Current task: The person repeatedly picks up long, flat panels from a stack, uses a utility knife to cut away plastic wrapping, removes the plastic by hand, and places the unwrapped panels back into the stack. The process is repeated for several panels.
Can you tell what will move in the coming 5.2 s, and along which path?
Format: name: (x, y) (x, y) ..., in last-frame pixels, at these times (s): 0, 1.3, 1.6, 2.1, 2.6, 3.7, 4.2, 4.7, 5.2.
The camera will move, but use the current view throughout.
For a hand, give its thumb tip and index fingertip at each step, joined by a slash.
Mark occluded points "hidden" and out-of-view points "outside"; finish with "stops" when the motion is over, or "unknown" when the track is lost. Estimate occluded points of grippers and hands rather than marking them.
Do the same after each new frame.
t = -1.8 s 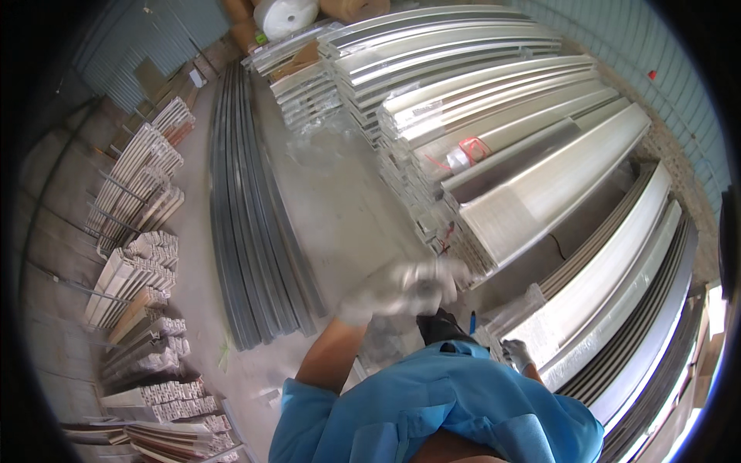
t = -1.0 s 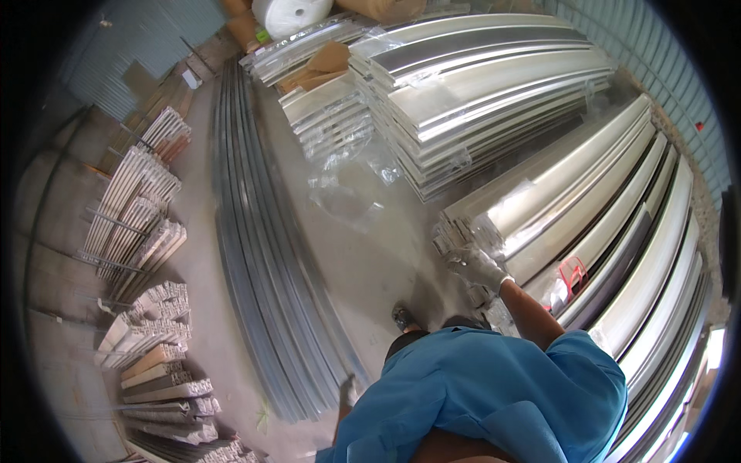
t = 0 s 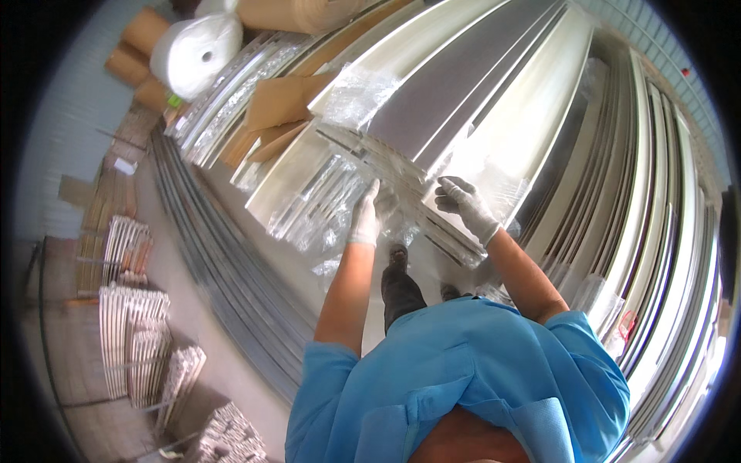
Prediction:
long dark gray panel: (475, 69) (500, 84) (500, 82) (480, 138) (457, 178) (419, 256) (431, 252) (405, 276) (430, 327)
left hand: (374, 180)/(382, 181) (398, 139)/(416, 159) (385, 169)/(388, 189) (332, 202)/(345, 214) (349, 275)/(359, 280) (328, 320)/(341, 327) (385, 248)/(393, 256) (414, 187)/(425, 207) (461, 278)/(474, 293)
right hand: (446, 181)/(438, 182) (486, 168)/(485, 182) (473, 190)/(468, 200) (436, 246)/(434, 249) (410, 309)/(417, 310) (353, 411)/(347, 414) (404, 354)/(393, 360) (345, 392)/(345, 397) (328, 434)/(330, 442)

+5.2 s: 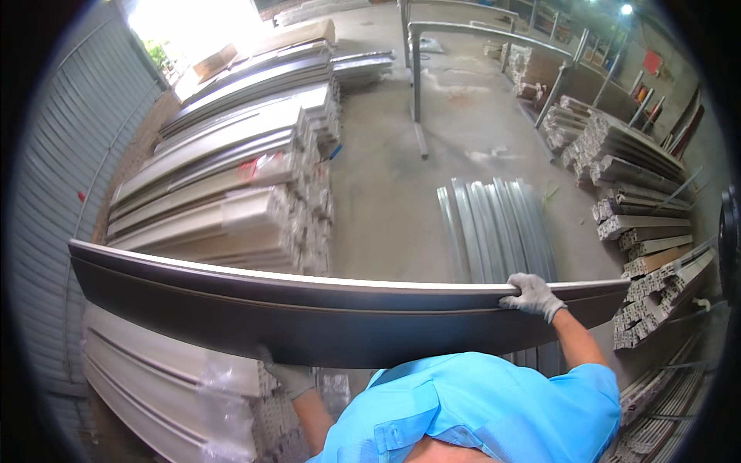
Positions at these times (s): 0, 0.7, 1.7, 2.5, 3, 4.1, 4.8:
long dark gray panel: (353, 322) (370, 156) (389, 49) (424, 21) (450, 21) (460, 47) (456, 35)
left hand: (260, 345)/(274, 325) (305, 134)/(318, 135) (356, 26)/(362, 29) (400, 1)/(404, 4) (426, 2)/(428, 4) (424, 4)/(423, 4) (429, 36)/(437, 36)
right hand: (501, 305)/(512, 290) (482, 184)/(496, 184) (441, 49)/(454, 55) (448, 14)/(457, 19) (465, 13)/(474, 20) (451, 15)/(459, 14) (488, 69)/(496, 85)

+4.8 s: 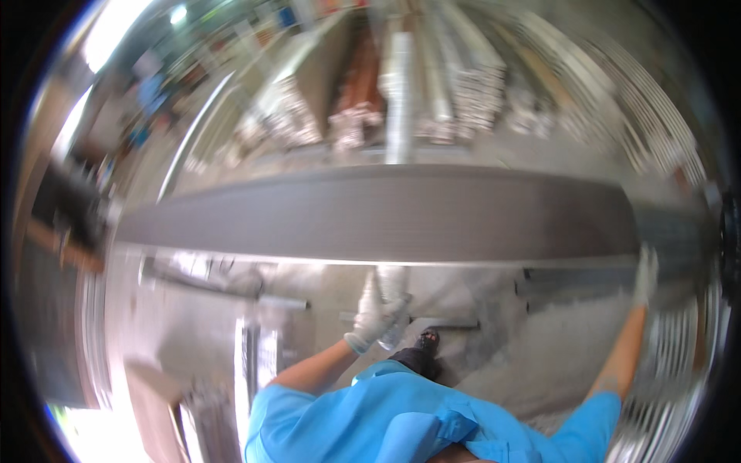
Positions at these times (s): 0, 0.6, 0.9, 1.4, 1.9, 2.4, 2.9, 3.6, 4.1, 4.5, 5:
long dark gray panel: (370, 216) (334, 224) (601, 272) stops
loose clear plastic sheet: hidden hidden hidden hidden hidden hidden hidden hidden (681, 405) (669, 416) (688, 369)
left hand: (408, 297)/(370, 267) (412, 304)/(377, 274) (385, 305)/(353, 277) (514, 322)/(505, 316) (575, 294)/(566, 293) (660, 309)/(659, 310) (669, 315)/(666, 313) unknown
right hand: (646, 247)/(651, 247) (637, 239)/(637, 241) (599, 253)/(599, 247) (591, 363)/(589, 361) (625, 399)/(623, 400) (602, 401)/(597, 402) (683, 399)/(681, 400) unknown

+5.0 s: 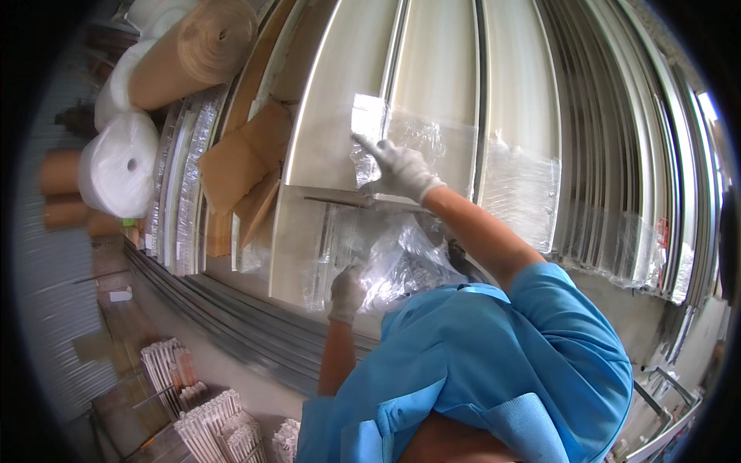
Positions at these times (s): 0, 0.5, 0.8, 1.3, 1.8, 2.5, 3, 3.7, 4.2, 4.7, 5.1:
blue utility knife: hidden hidden hidden hidden (631, 283) (631, 283) (631, 283) (626, 279) (610, 347) (627, 367) (625, 340)
loose clear plastic sheet: (399, 264) (371, 263) (366, 274) hidden hidden hidden hidden hidden hidden hidden hidden
left hand: (360, 282)/(367, 263) (372, 287)/(368, 261) (349, 297)/(350, 283) (353, 288)/(352, 279) (437, 263)/(437, 247) (648, 327)/(651, 319) (635, 317)/(633, 308) (620, 274)/(623, 268) (604, 346)/(601, 343) (625, 363)/(620, 358) (578, 353)/(571, 341)
right hand: (371, 178)/(368, 154) (424, 157)/(429, 150) (402, 280)/(399, 272) (514, 218)/(515, 214) (598, 305)/(599, 304) (584, 361)/(581, 361) (608, 358)/(604, 358) (588, 349)/(585, 349) (614, 354)/(620, 348) (625, 375)/(628, 364) (625, 343)/(621, 342)

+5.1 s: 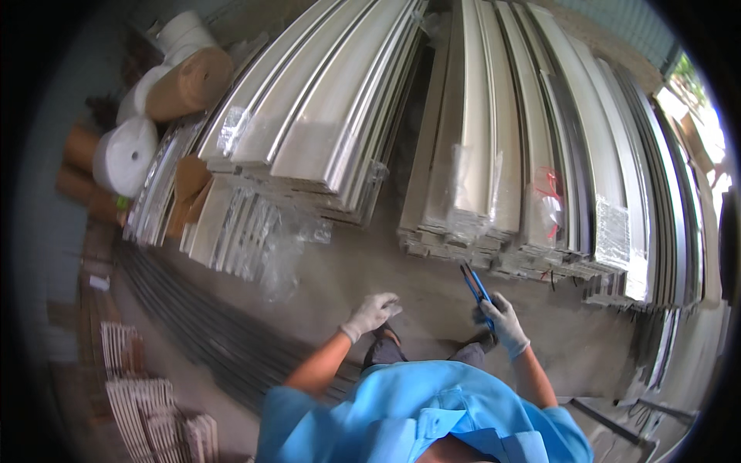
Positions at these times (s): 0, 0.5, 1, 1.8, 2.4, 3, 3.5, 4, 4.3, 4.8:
blue utility knife: (478, 292) (375, 192) (336, 146) (311, 169) (302, 173) (301, 262) (267, 129) (264, 141) (256, 186) (259, 164)
clear plastic end wrap: (310, 148) (310, 148) (310, 148) (323, 159) (308, 159) (316, 157) stops
clear plastic end wrap: (257, 139) (257, 139) (257, 139) (257, 139) (257, 139) (257, 139) (276, 147) (273, 144) (267, 143) (258, 147)
left hand: (401, 307)/(396, 296) (320, 218)/(319, 206) (324, 148)/(327, 126) (336, 141)/(341, 141) (305, 170)/(315, 160) (259, 200)/(271, 196) (284, 137)/(288, 130) (278, 137)/(285, 135) (261, 159)/(269, 149) (248, 184)/(254, 180)
right hand: (483, 299)/(480, 301) (380, 207)/(380, 206) (339, 165)/(350, 155) (307, 193)/(317, 171) (297, 190)/(307, 177) (296, 275)/(307, 263) (268, 148)/(275, 132) (267, 164)/(271, 141) (250, 209)/(259, 189) (254, 183)/(262, 167)

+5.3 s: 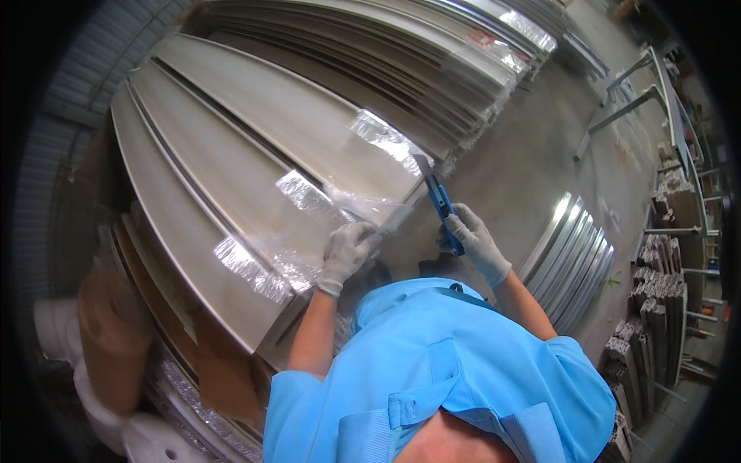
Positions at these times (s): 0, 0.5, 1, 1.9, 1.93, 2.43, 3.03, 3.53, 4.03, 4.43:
blue utility knife: (440, 201) (526, 148) (496, 105) (314, 86) (306, 89) (257, 99) (258, 103) (206, 65) (207, 65) (186, 57)
left hand: (379, 236)/(373, 228) (396, 159)/(370, 150) (400, 169)/(374, 158) (402, 166)/(374, 170) (402, 165)/(374, 171) (411, 176)/(384, 185) (311, 118)/(298, 124) (218, 106)/(204, 117) (213, 103)/(199, 117) (193, 68)/(182, 78)
right hand: (450, 214)/(443, 216) (529, 154)/(524, 161) (501, 112)/(493, 108) (326, 95)/(327, 93) (315, 95)/(317, 93) (261, 96)/(257, 93) (263, 93)/(258, 93) (210, 65)/(210, 62) (210, 64)/(210, 61) (186, 59)/(188, 57)

